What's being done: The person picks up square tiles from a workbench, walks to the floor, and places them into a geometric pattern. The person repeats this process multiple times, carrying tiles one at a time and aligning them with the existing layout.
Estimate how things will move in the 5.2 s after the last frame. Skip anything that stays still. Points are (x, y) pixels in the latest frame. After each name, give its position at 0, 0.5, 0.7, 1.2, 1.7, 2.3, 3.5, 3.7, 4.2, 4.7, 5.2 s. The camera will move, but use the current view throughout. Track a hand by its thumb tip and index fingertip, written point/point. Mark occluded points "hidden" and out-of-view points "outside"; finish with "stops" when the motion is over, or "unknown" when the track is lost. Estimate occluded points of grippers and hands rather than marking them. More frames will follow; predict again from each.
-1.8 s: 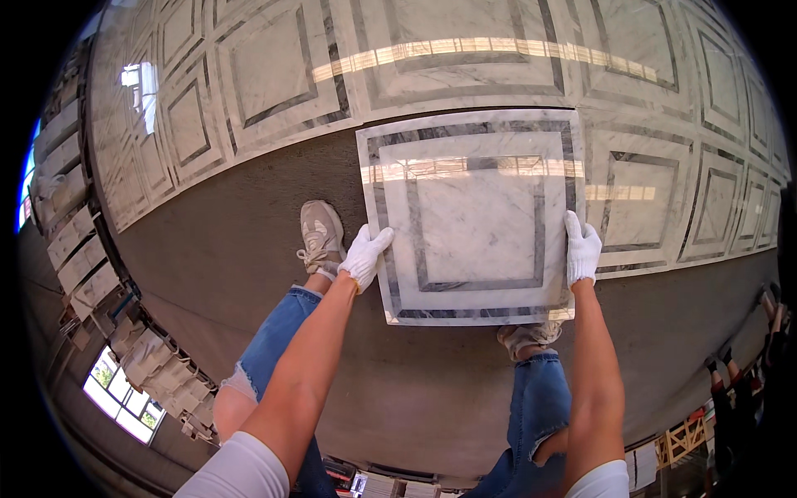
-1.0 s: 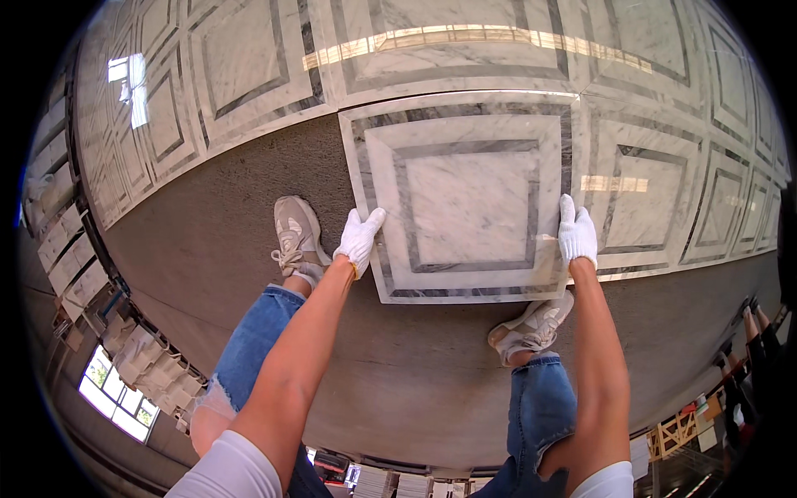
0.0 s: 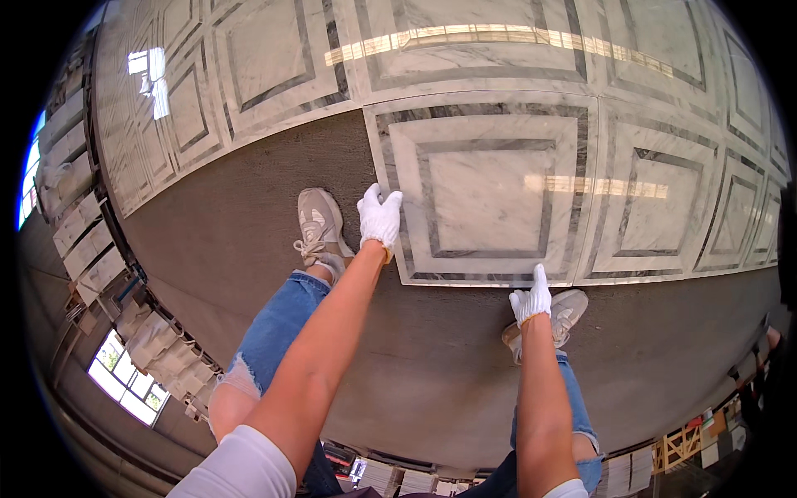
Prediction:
left hand: (399, 193)/(378, 184) (399, 199)/(393, 183) (408, 202)/(391, 184) (410, 278)/(410, 244) (220, 483)/(205, 459) outside outside outside (239, 478)/(234, 458) (253, 479)/(249, 460) (234, 473)/(229, 453)
right hand: (544, 266)/(535, 277) (550, 266)/(539, 271) (552, 265)/(540, 272) (582, 321)/(570, 314) (645, 482)/(635, 464) outside outside outside outside outside outside

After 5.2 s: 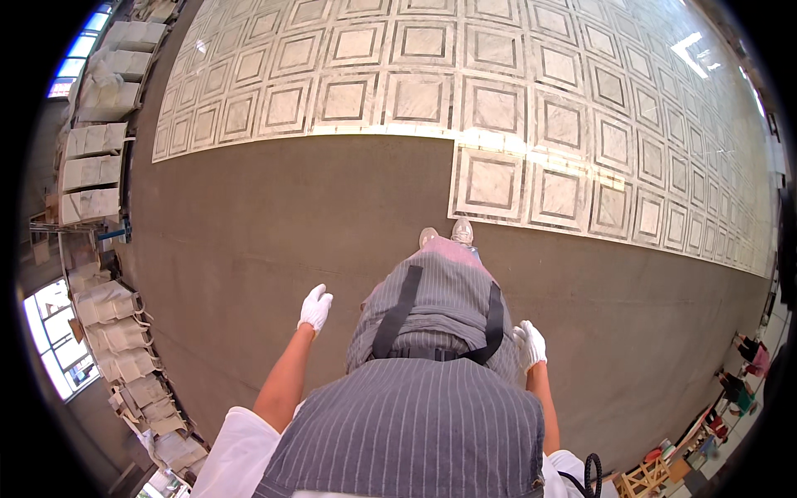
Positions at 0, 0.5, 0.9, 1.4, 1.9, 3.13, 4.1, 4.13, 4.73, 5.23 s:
left hand: (330, 297)/(323, 288) (338, 291)/(331, 281) (368, 276)/(359, 266) (474, 263)/(465, 246) (495, 243)/(484, 224) (438, 190)/(436, 194) (433, 87)/(424, 92) (434, 93)/(424, 98) (410, 78)/(401, 83) (399, 72)/(392, 77)
right hand: (527, 321)/(522, 322) (534, 320)/(526, 321) (544, 324)/(537, 325) (588, 327)/(580, 325) (573, 326)/(566, 329) (527, 307)/(519, 308) (420, 298)/(415, 294) (418, 298)/(414, 294) (391, 291)/(385, 287) (416, 271)/(411, 268)

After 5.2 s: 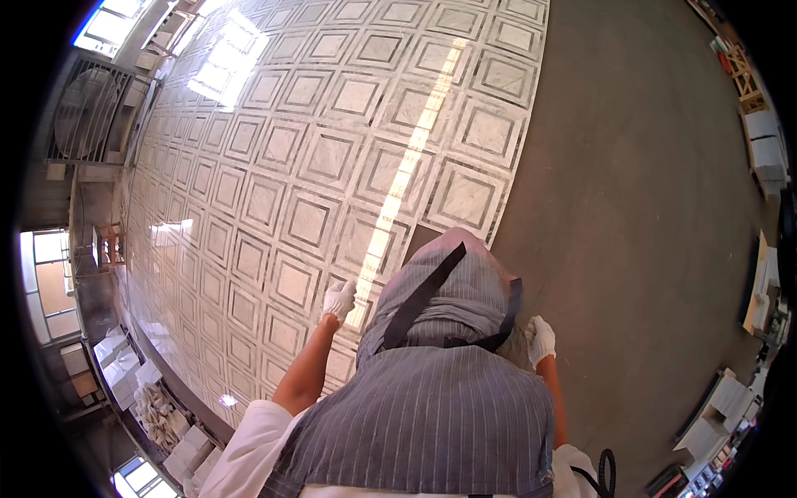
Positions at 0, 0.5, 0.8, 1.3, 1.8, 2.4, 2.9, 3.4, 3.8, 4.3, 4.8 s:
left hand: (353, 282)/(355, 288) (353, 268)/(354, 278) (379, 262)/(376, 272) (352, 279)/(352, 289) (362, 273)/(361, 282) (378, 260)/(375, 270) (444, 228)/(438, 235) (599, 134)/(595, 137) (647, 70)/(648, 71) (666, 76)/(664, 78) (641, 37)/(637, 37)
right hand: (538, 317)/(534, 320) (524, 354)/(521, 358) (519, 351)/(514, 353) (524, 346)/(519, 349) (528, 349)/(521, 350) (538, 347)/(533, 349) (574, 324)/(568, 326) (695, 157)/(696, 142) (719, 79)/(722, 68) (691, 203)/(688, 207) (716, 106)/(716, 107)

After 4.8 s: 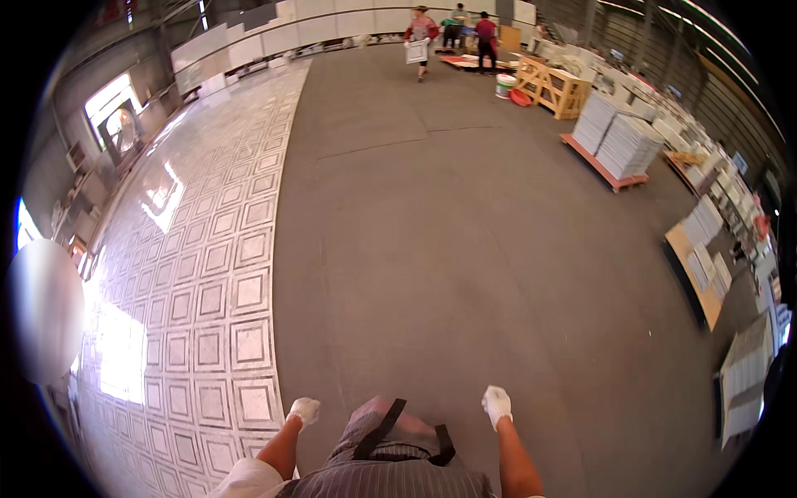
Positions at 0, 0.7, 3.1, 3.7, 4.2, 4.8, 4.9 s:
left hand: (318, 411)/(316, 411) (371, 222)/(370, 229) (448, 78)/(447, 81) (445, 73)/(444, 75) (432, 64)/(431, 66) (436, 54)/(435, 56) (433, 55)/(432, 58)
right hand: (490, 394)/(488, 400) (503, 345)/(505, 350) (503, 103)/(506, 106) (473, 58)/(472, 59) (482, 83)/(484, 84) (462, 53)/(462, 53) (458, 47)/(458, 47)

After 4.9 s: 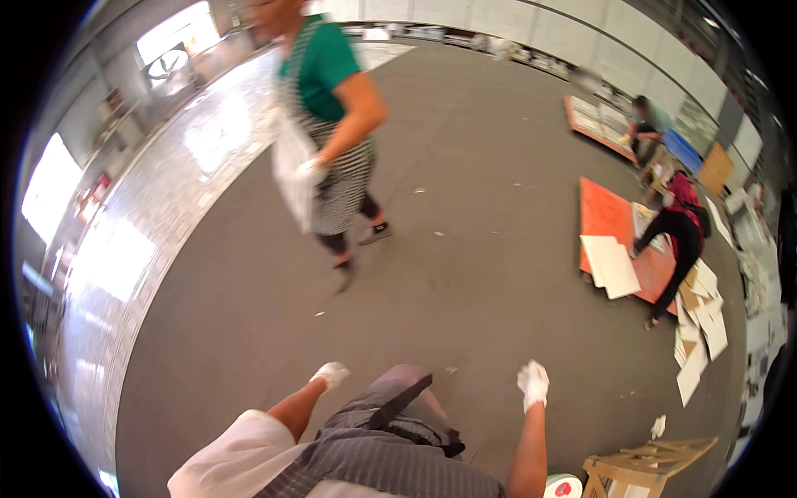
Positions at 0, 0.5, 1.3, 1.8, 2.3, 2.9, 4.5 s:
left hand: (348, 376)/(347, 373) (449, 249)/(446, 253) (477, 165)/(475, 169) (530, 91)/(530, 93) (499, 92)/(501, 93) (533, 59)/(532, 61) (576, 93)/(576, 95)
right hand: (532, 363)/(530, 362) (511, 375)/(512, 380) (564, 140)/(562, 141) (565, 181)/(564, 183) (559, 64)/(558, 62) (544, 35)/(544, 30) (620, 126)/(619, 127)

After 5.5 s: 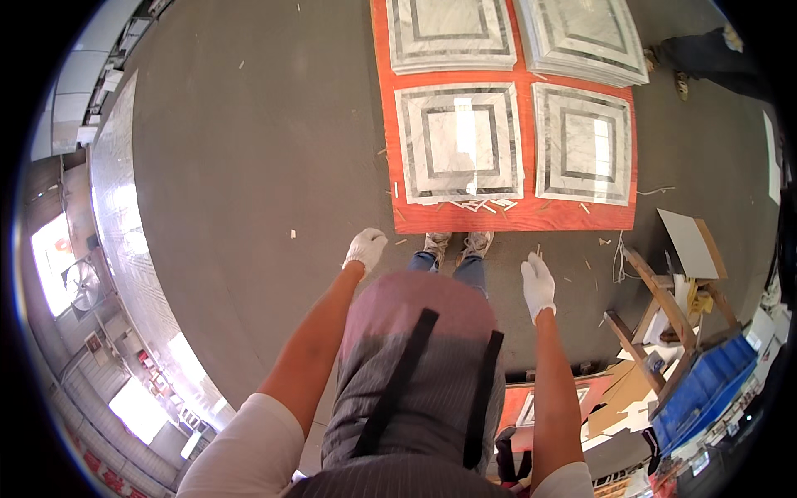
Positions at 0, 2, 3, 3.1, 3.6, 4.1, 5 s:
square marble tile with grey frame pattern: (458, 141) (472, 157) (473, 129) (475, 127) (466, 125) (463, 124) (425, 126)
plain white square sheet: hidden hidden (488, 158) (477, 168) (539, 268) (697, 263) (688, 242)
left hand: (384, 240)/(382, 239) (394, 168)/(391, 189) (459, 129)/(439, 111) (454, 130)/(438, 112) (433, 126)/(426, 115) (424, 123)/(413, 117) (395, 129)/(380, 125)
right hand: (525, 266)/(531, 256) (553, 165)/(550, 170) (559, 160)/(562, 156) (555, 182)/(550, 177) (596, 340)/(587, 337) (679, 308)/(677, 308) (672, 268)/(673, 269)

